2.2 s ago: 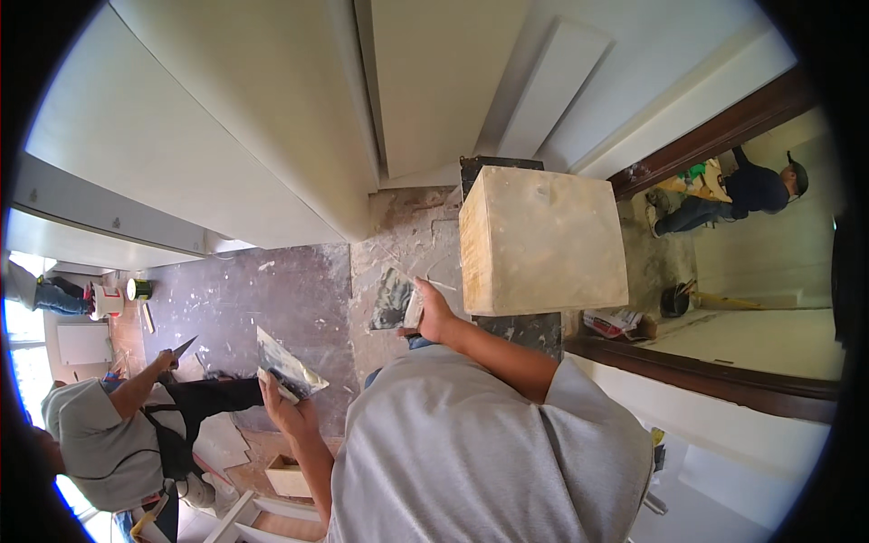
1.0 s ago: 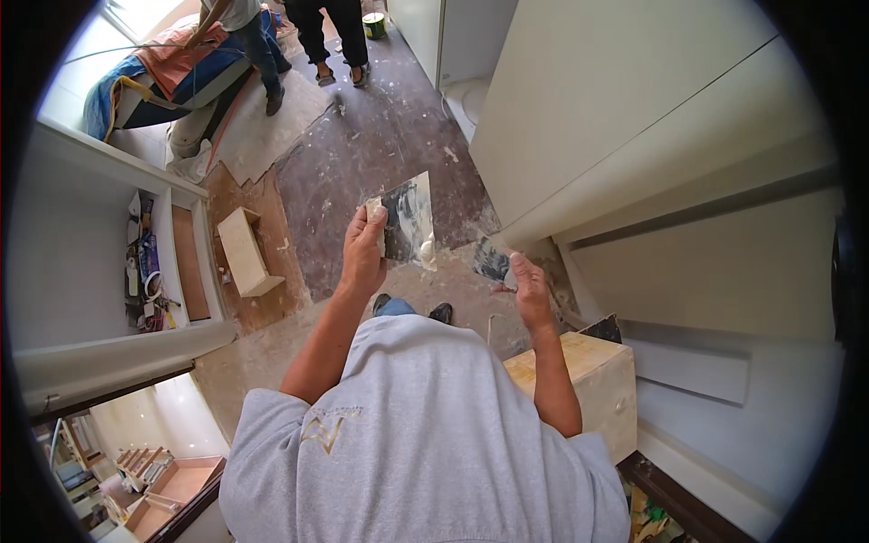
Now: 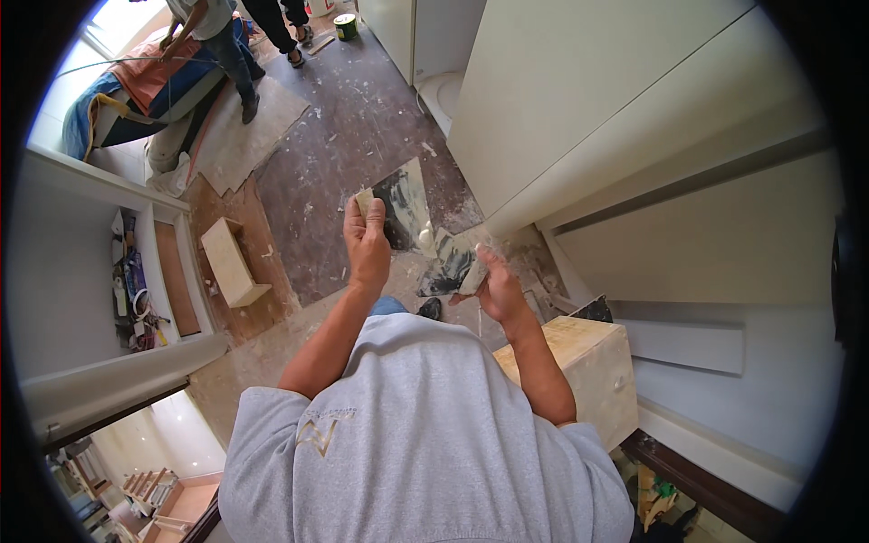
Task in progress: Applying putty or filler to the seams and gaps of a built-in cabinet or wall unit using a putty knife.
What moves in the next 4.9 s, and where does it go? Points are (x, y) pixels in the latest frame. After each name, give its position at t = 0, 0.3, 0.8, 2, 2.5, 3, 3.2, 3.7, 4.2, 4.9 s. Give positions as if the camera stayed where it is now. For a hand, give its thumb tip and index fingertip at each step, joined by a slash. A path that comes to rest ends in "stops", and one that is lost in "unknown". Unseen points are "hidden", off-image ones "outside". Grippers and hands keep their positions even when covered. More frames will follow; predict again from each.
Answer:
wide metal putty scraper: (399, 208) (396, 207) (401, 202) (417, 172) (420, 186) (406, 176) (408, 176) (406, 178) (411, 178) (390, 181)
metal putty scraper: (452, 267) (467, 250) (460, 244) (468, 208) (466, 204) (474, 208) (470, 208) (471, 211) (492, 248) (510, 218)
left hand: (376, 197)/(381, 192) (372, 201)/(377, 196) (373, 198)/(380, 197) (397, 157)/(399, 153) (393, 177)/(396, 173) (379, 173)/(382, 170) (384, 178)/(386, 176) (383, 180)/(386, 178) (383, 177)/(386, 171) (368, 176)/(376, 169)
right hand: (485, 242)/(456, 249) (498, 236)/(472, 238) (480, 256)/(474, 239) (458, 235)/(457, 218) (479, 206)/(461, 192) (496, 203)/(474, 195) (495, 205)/(469, 195) (508, 206)/(476, 193) (507, 245)/(493, 241) (552, 217)/(513, 204)

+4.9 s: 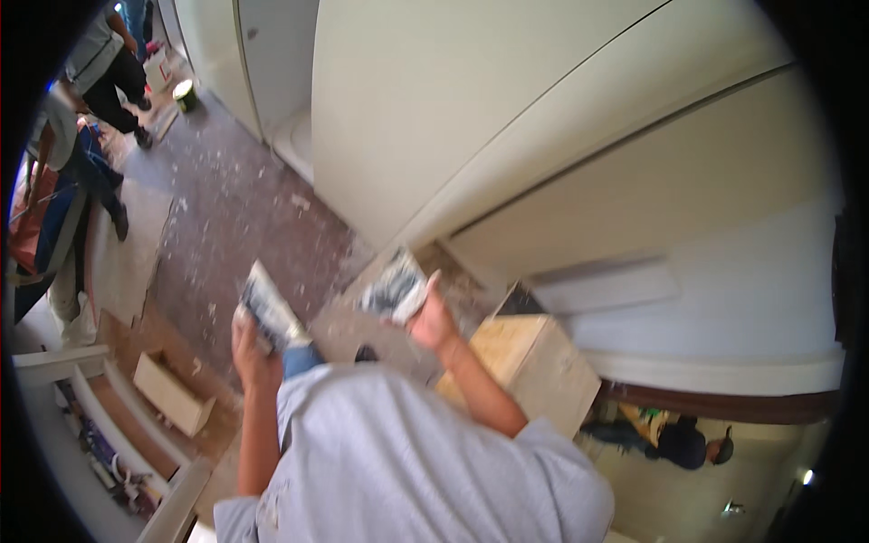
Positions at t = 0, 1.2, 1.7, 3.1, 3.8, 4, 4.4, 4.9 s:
wide metal putty scraper: (270, 310) (354, 287) (375, 301) (353, 279) (388, 285) (362, 276) (297, 233) (249, 171)
left hand: (249, 315)/(252, 302) (336, 288)/(348, 277) (365, 305)/(374, 293) (344, 307)/(346, 287) (374, 310)/(378, 288) (346, 301)/(349, 280) (284, 258)/(290, 240) (233, 202)/(245, 183)
right hand: (437, 271)/(394, 271) (488, 350)/(500, 349) (519, 359)/(529, 354) (524, 342)/(530, 340) (508, 319)/(509, 310) (533, 259)/(538, 248) (598, 7)/outside unknown

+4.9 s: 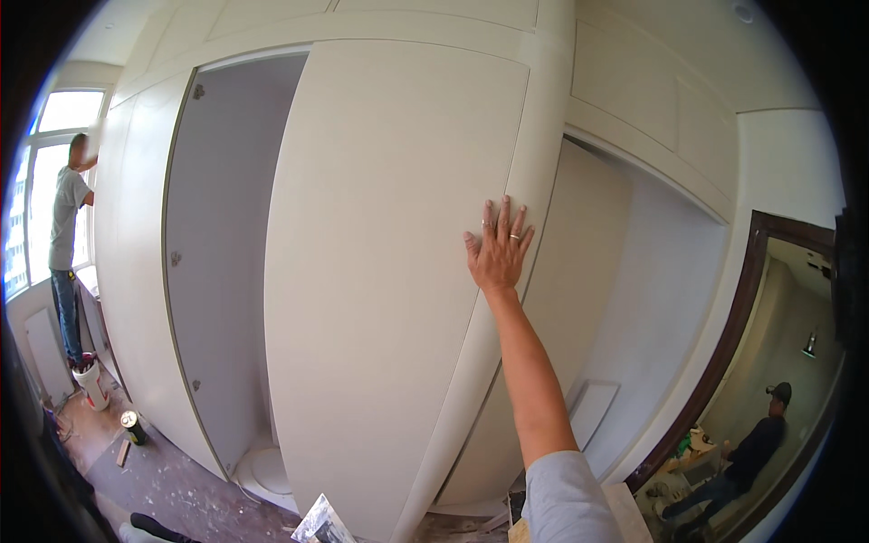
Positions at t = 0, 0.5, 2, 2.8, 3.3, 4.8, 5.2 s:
wide metal putty scraper: (323, 524) (319, 513) (316, 536) outside outside (282, 523) (347, 486)
metal putty scraper: hidden hidden hidden (287, 511) (307, 499) (343, 533) (410, 472)
left hand: outside/(323, 532) (320, 535)/(319, 525) (304, 537)/(308, 530) (296, 535)/(302, 532) (294, 538)/(298, 529) (265, 513)/(270, 510) (330, 479)/(337, 469)
right hand: (471, 229)/(491, 200) (472, 231)/(492, 201) (455, 329)/(473, 295) (322, 521)/(306, 517) (332, 504)/(317, 504) (355, 533)/(340, 532) (419, 468)/(412, 457)

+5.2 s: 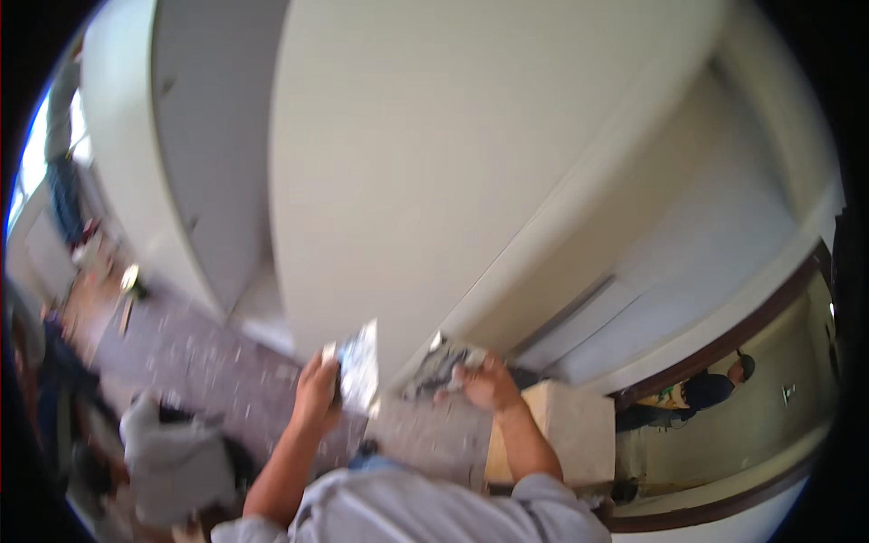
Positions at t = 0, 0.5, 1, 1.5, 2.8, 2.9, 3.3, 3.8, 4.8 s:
wide metal putty scraper: (354, 369) (461, 329) (559, 319) (557, 325) (548, 339) stops
metal putty scraper: (444, 369) (721, 105) hidden hidden hidden hidden hidden hidden hidden
left hand: (335, 360)/(345, 344) (456, 309)/(469, 311) (562, 303)/(566, 316) (561, 305)/(565, 317) (558, 321)/(560, 331) stops
right hand: (457, 366)/(450, 347) (726, 114)/(723, 112) unknown

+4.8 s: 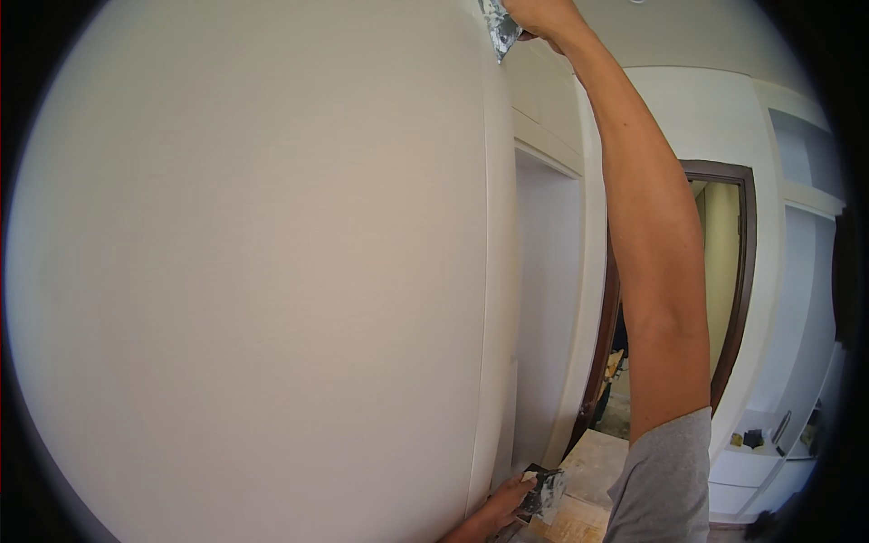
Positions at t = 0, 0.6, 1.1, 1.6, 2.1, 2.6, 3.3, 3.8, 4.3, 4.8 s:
metal putty scraper: (501, 27) (500, 27) (518, 9) hidden hidden hidden hidden (543, 26) hidden hidden
right hand: (516, 7)/(515, 14) (514, 5)/(520, 18) outside outside (523, 7)/outside (535, 29)/(512, 16) (539, 14)/outside (551, 30)/(527, 12) outside (525, 6)/outside

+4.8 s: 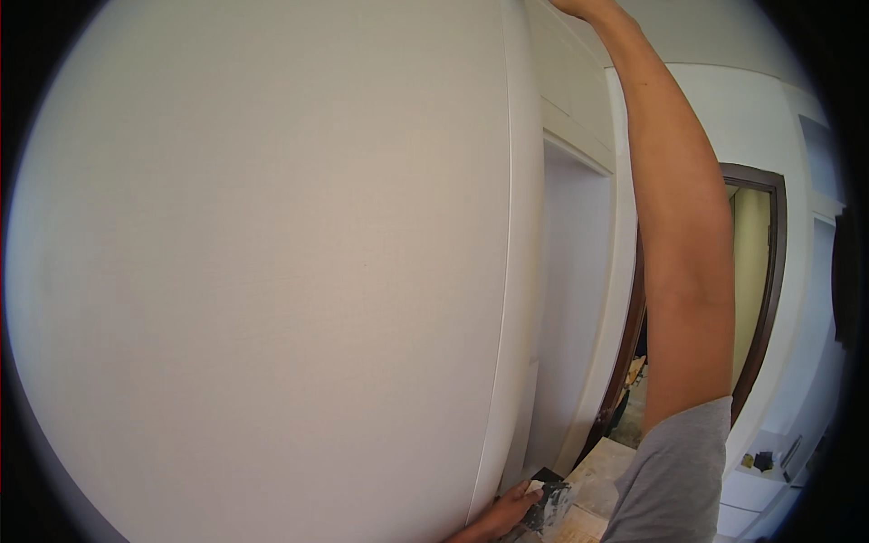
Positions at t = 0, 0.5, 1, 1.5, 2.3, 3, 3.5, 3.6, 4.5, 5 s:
metal putty scraper: hidden hidden hidden hidden (544, 2) (546, 9) (542, 6) (541, 6) (533, 2) (574, 19)
right hand: outside outside (571, 9)/outside (580, 16)/outside outside (571, 6)/outside outside outside outside outside

